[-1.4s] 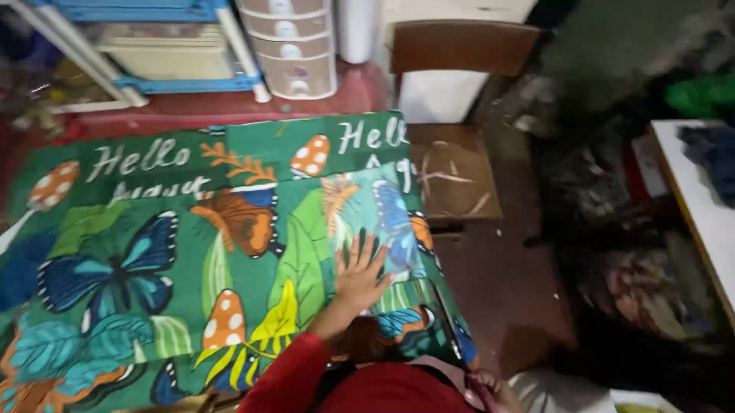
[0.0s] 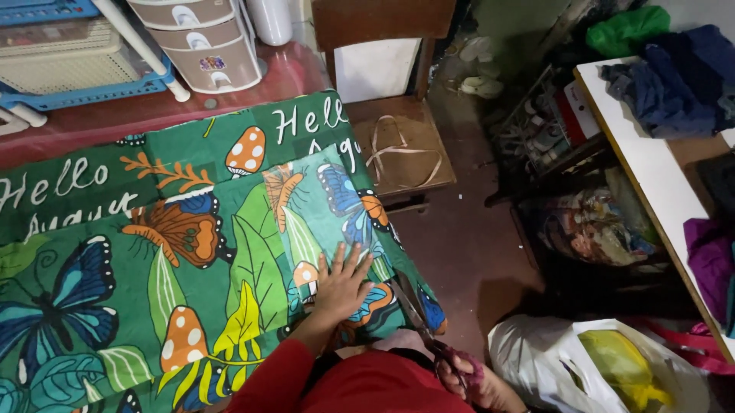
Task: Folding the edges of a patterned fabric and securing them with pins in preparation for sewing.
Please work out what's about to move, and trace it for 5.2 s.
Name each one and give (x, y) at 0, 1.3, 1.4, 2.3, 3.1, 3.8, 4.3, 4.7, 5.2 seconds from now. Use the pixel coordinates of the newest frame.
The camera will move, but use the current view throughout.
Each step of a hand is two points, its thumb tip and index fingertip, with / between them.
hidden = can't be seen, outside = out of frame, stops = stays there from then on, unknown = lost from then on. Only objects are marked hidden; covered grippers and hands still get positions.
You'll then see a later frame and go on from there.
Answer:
large metal scissors: (423, 329) (413, 314) (412, 313) (406, 308) (396, 290) (385, 262) (373, 230) (358, 186) (327, 128)
left hand: (375, 282)/(372, 253) (378, 286)/(377, 256) (378, 286)/(377, 256) (376, 286)/(375, 257) (375, 287)/(372, 256) (373, 286)/(369, 256) (377, 290)/(366, 266) (376, 288)/(371, 258) (369, 265)/(363, 249)
right hand: (455, 354)/(447, 369) (448, 339)/(430, 360) (444, 335)/(426, 353) (434, 327)/(430, 349) (425, 305)/(418, 328) (413, 272)/(402, 295) (398, 238)/(386, 261) (379, 192)/(369, 216) (336, 151)/(349, 143)

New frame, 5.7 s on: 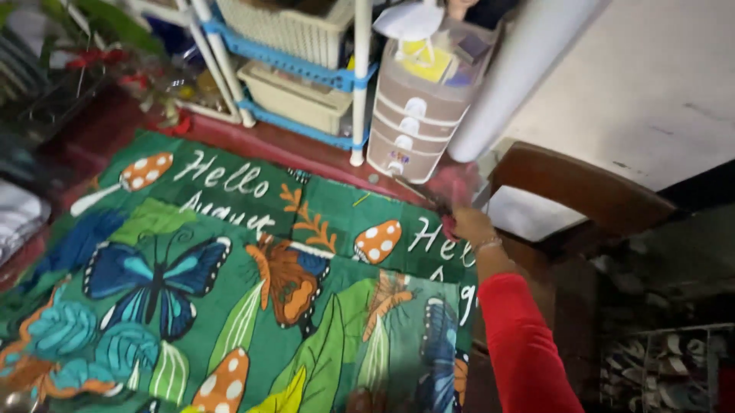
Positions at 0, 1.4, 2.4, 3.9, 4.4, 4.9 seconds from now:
small green patterned fabric piece: (408, 344) (408, 344) outside hidden hidden (443, 398)
large green "Hello August" fabric: (293, 224) (293, 224) (293, 224) (292, 221) (278, 225) (276, 225)
left hand: (419, 400)/(422, 380) (186, 380)/(178, 358) unknown
right hand: (448, 226)/(453, 218) (356, 393)/(374, 369) outside unknown

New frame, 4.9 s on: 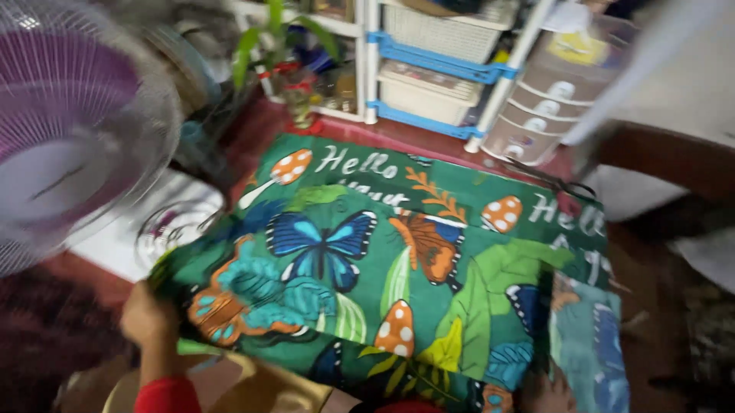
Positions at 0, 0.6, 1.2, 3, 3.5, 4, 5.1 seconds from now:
small green patterned fabric piece: (588, 350) (590, 357) (550, 330) (467, 302) stops
medium green butterfly fabric panel: (402, 285) (403, 287) (399, 284) (399, 284) (395, 286) (391, 291) (404, 269)
left hand: (157, 293)/(154, 294) (208, 254)/(188, 260) (296, 252)/(272, 240) (459, 380)/(459, 359) (253, 322)/(236, 326) (239, 300)/(230, 306) (348, 311)/(338, 282)
right hand: (527, 377)/(539, 357) (529, 376)/(542, 359) (498, 363)/(494, 335) (597, 374)/(593, 364) unknown

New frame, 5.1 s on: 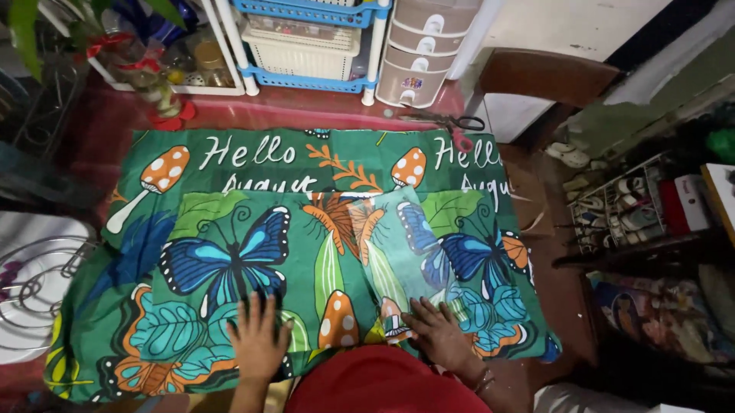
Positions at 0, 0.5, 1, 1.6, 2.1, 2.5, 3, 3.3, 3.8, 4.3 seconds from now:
small green patterned fabric piece: (404, 262) (425, 236) (396, 262) (368, 242) (346, 266) (346, 266) (347, 267) (346, 266) (385, 260) (381, 282)
left hand: (288, 322)/(268, 295) (297, 300)/(283, 275) (354, 270)/(365, 279) (333, 257)/(346, 217) (311, 310)/(312, 280) (313, 304)/(312, 278) (314, 299)/(311, 279) (313, 283)/(303, 259) (350, 229)/(339, 204) (320, 263)/(315, 246)
right hand: (411, 337)/(401, 313) (455, 256)/(441, 244) (429, 297)/(415, 297) (407, 263)/(410, 250) (389, 309)/(387, 297) (386, 314)/(389, 308) (386, 315)/(386, 291) (385, 316)/(387, 308) (424, 269)/(432, 272) (442, 274)/(468, 256)

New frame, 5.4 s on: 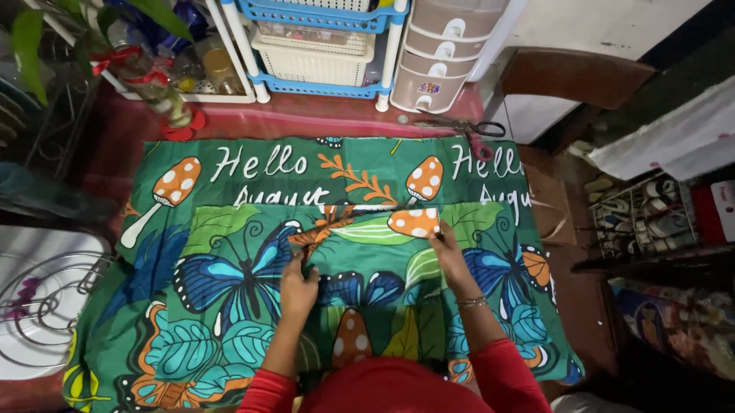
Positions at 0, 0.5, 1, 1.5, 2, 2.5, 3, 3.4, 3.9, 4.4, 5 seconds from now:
left hand: (315, 267)/(302, 251) (322, 275)/(312, 250) (317, 281)/(310, 250) (316, 285)/(315, 254) (319, 284)/(318, 256) (319, 283)/(317, 257) (318, 283)/(316, 257) (318, 286)/(316, 256) (308, 250)/(299, 256) (313, 252)/(315, 249) (310, 251)/(312, 247)
right hand: (431, 232)/(440, 219) (422, 265)/(432, 234) (415, 273)/(420, 238) (415, 276)/(416, 244) (417, 278)/(416, 248) (415, 279)/(414, 248) (416, 279)/(416, 248) (416, 278)/(415, 248) (423, 274)/(424, 237) (418, 279)/(417, 239) (412, 283)/(409, 246)

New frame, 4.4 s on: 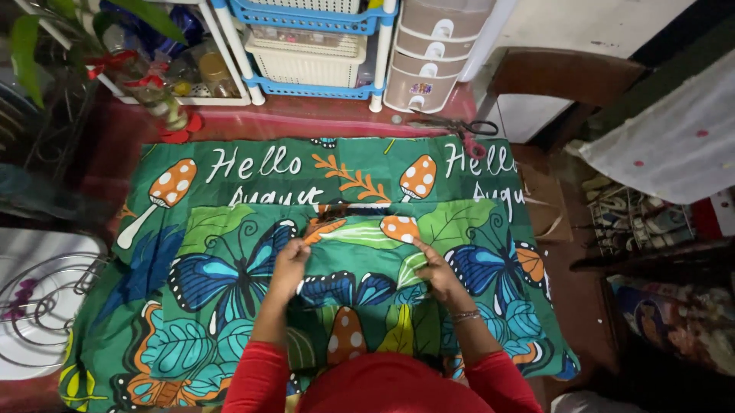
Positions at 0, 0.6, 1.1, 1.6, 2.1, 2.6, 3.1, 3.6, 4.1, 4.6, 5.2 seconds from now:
left hand: (310, 249)/(312, 246) (307, 249)/(309, 245) (306, 264)/(294, 260) (308, 263)/(298, 258) (310, 271)/(309, 261) (321, 288)/(303, 241) (318, 281)/(304, 244) (310, 273)/(307, 243) (323, 270)/(309, 245) (319, 272)/(307, 247) (320, 273)/(296, 255)
right hand: (414, 275)/(413, 235) (408, 279)/(405, 243) (406, 271)/(404, 240) (404, 271)/(402, 239) (405, 269)/(404, 237) (404, 269)/(403, 234) (404, 271)/(410, 237) (401, 268)/(409, 239) (398, 271)/(404, 244) (409, 267)/(418, 244) (396, 279)/(397, 270)

